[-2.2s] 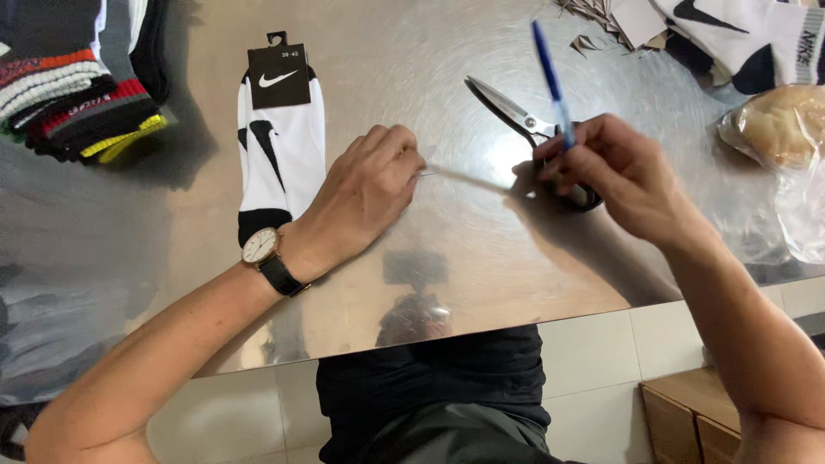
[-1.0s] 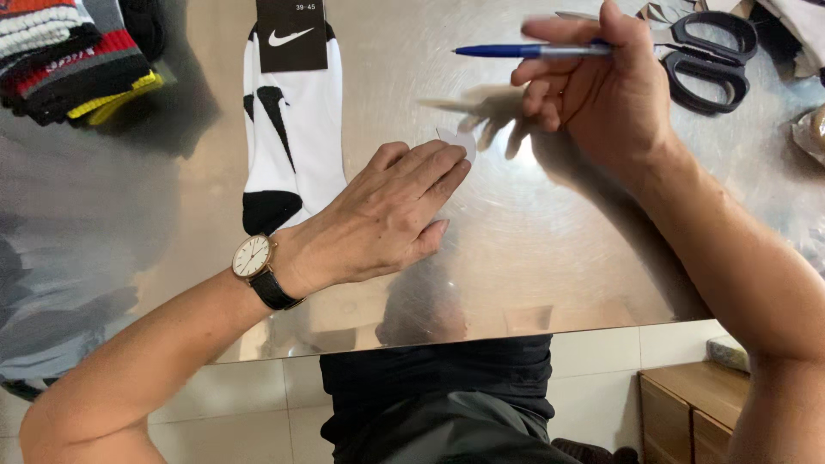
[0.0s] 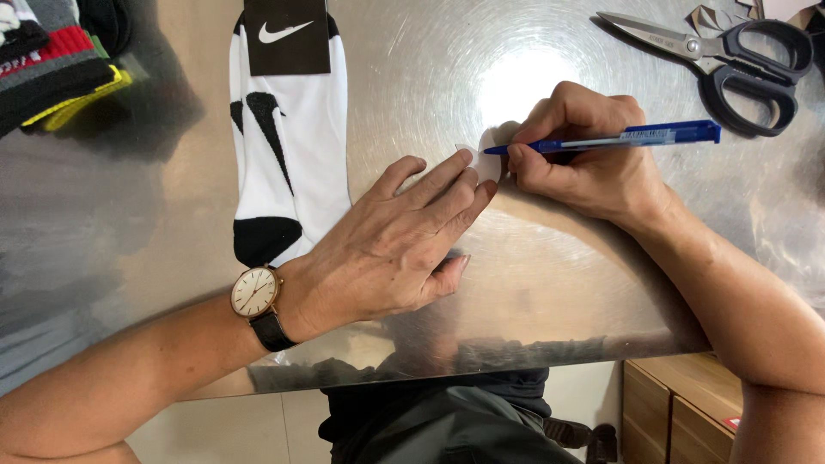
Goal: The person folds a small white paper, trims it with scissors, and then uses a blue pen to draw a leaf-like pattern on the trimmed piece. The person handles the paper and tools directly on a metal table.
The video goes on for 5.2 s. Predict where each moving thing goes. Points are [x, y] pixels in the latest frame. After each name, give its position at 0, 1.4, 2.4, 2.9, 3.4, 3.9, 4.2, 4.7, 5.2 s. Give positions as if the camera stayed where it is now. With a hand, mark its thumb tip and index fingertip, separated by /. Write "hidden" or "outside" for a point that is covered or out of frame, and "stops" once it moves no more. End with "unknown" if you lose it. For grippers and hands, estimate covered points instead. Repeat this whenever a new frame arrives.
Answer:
blue ballpoint pen: [602, 140] [603, 132] [606, 121] [614, 121] [620, 130] [627, 140] [623, 149] [622, 151] [603, 146]
right hand: [509, 151]/[532, 145] [518, 128]/[539, 128] [520, 126]/[539, 128] [525, 134]/[543, 132] [524, 140]/[548, 143] [521, 157]/[553, 158] [519, 172]/[550, 170] [519, 166]/[543, 165] [513, 156]/[532, 152]

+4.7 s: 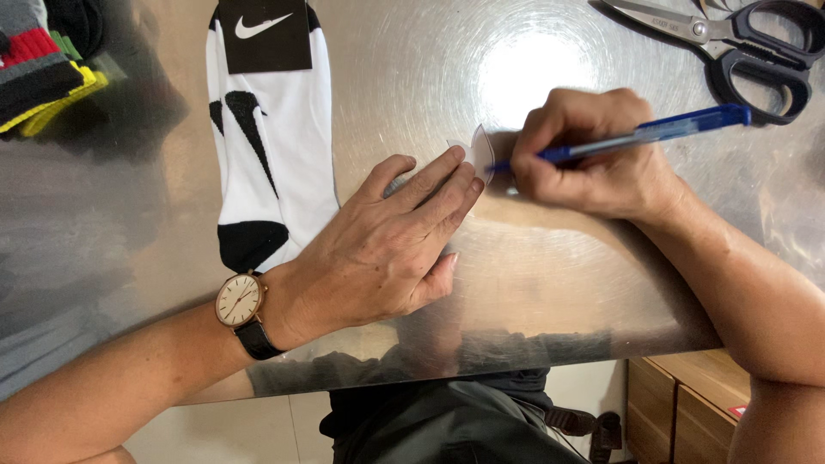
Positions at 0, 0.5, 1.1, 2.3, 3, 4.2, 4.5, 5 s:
blue ballpoint pen: [619, 140] [599, 136] [612, 147] [611, 144] [620, 130] [591, 143] [585, 151] [586, 156]
small white paper cutout: [474, 155] [475, 158] [475, 157] [481, 181] [481, 177] [478, 170] stops
left hand: [450, 254]/[470, 182] [451, 254]/[472, 182] [449, 252]/[472, 182] [459, 272]/[457, 211] [456, 270]/[461, 205] [450, 269]/[463, 203] [449, 269]/[465, 200] [447, 270]/[466, 195]
right hand: [512, 159]/[538, 158] [506, 149]/[525, 144] [516, 179]/[538, 175] [513, 168]/[538, 161] [530, 130]/[552, 127] [504, 151]/[524, 144] [500, 164]/[519, 154] [499, 178]/[518, 166]

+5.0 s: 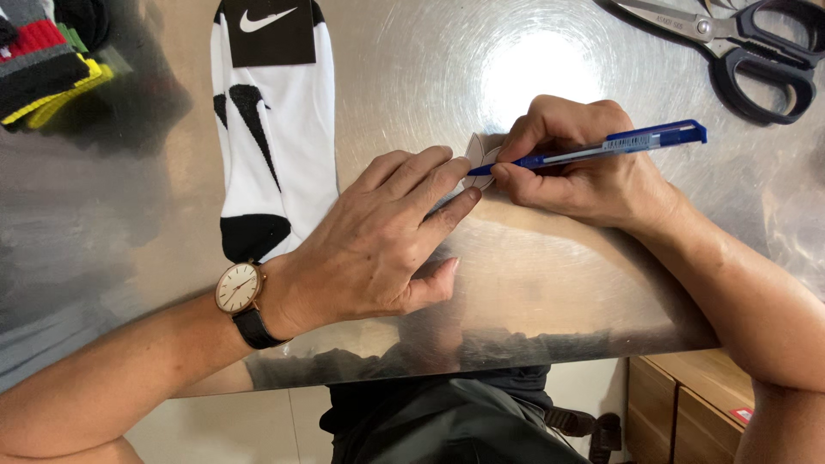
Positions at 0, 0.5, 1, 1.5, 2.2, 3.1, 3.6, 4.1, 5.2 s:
blue ballpoint pen: [586, 152] [587, 154] [606, 158] [596, 164] [596, 154] [608, 155] [597, 158] [598, 148] [611, 146]
small white paper cutout: [480, 162] [481, 161] [469, 175] [471, 173] [468, 176] [470, 172] stops
left hand: [446, 265]/[466, 190] [415, 246]/[460, 182] [416, 258]/[469, 198] stops
right hand: [499, 174]/[519, 162] [502, 187]/[525, 173] [514, 179]/[534, 169] [504, 186]/[528, 175] [505, 158]/[531, 149] [512, 175]/[532, 167] [507, 179]/[531, 170] [506, 158]/[531, 149] [516, 170]/[540, 166]

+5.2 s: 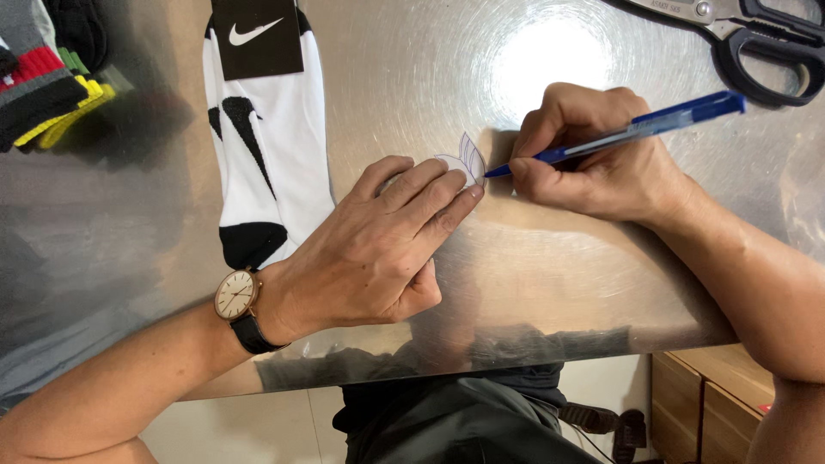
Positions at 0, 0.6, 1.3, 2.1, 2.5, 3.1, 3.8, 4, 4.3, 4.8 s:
blue ballpoint pen: [614, 138] [600, 151] [601, 143] [621, 141] [608, 152] [603, 141] [607, 143] [634, 133] [615, 153] [609, 149]
small white paper cutout: [463, 166] [463, 167] [461, 166] [481, 179] [484, 183] stops
left hand: [414, 255]/[470, 184] [414, 256]/[466, 187] [410, 254]/[465, 185] [415, 265]/[467, 195] [428, 274]/[470, 209] [423, 272]/[469, 212] [423, 266]/[470, 206] [423, 265]/[467, 204] [428, 270]/[466, 205] [421, 269]/[460, 211]
right hand: [515, 167]/[540, 162] [505, 179]/[530, 169] [505, 155]/[530, 148] [521, 170]/[546, 162] [513, 183]/[537, 175] [506, 170]/[533, 162] [512, 171]/[538, 160] [528, 167]/[550, 164] [517, 183]/[542, 178] [510, 181]/[537, 176]

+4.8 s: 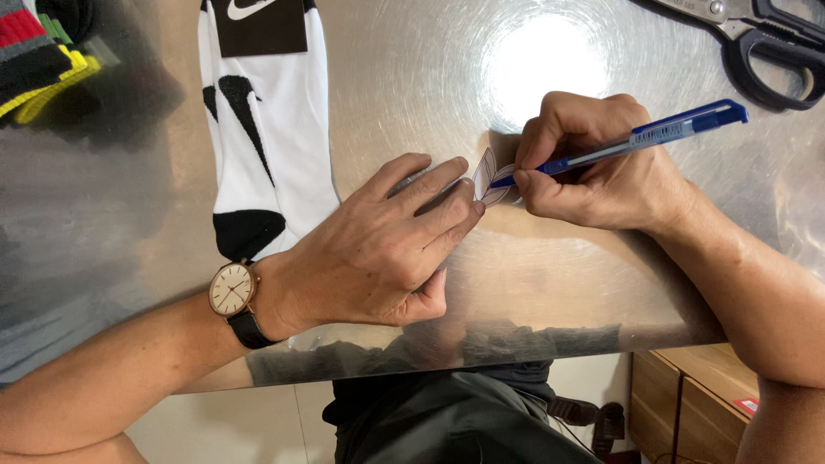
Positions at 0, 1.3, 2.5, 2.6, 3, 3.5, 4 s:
blue ballpoint pen: [619, 148] [618, 157] [612, 163] [633, 156] [628, 165] [603, 194] [600, 191]
small white paper cutout: [492, 179] [491, 177] [492, 175] [493, 176] [470, 178] [462, 181] [459, 181]
left hand: [423, 265]/[465, 206] [430, 265]/[451, 215] [428, 271]/[434, 231] [428, 269]/[452, 215] [425, 263]/[465, 204] [424, 269]/[451, 211] [424, 266]/[450, 211]
right hand: [516, 177]/[544, 173] [519, 184]/[544, 180] [520, 198]/[543, 191] [528, 186]/[550, 181] [523, 187]/[544, 176] [505, 216]/[530, 196] [500, 211]/[527, 190]

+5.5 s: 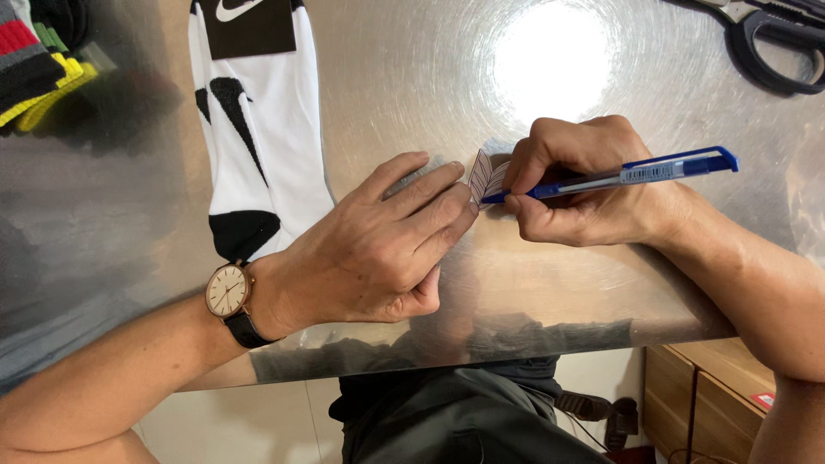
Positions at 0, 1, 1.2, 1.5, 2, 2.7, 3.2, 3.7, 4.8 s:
blue ballpoint pen: [608, 180] [614, 147] [620, 147] [621, 145] [621, 145] [625, 147] [629, 154] [602, 176] [601, 188]
small white paper cutout: [487, 179] [486, 181] [487, 180] [488, 179] [488, 179] [488, 180] [471, 179] stops
right hand: [510, 209]/[534, 194] [514, 169]/[537, 158] [515, 170]/[537, 162] [518, 165]/[541, 157] [517, 164]/[539, 155] [515, 173]/[543, 165] [519, 172]/[543, 161] [505, 195]/[530, 176] [500, 182]/[530, 163]

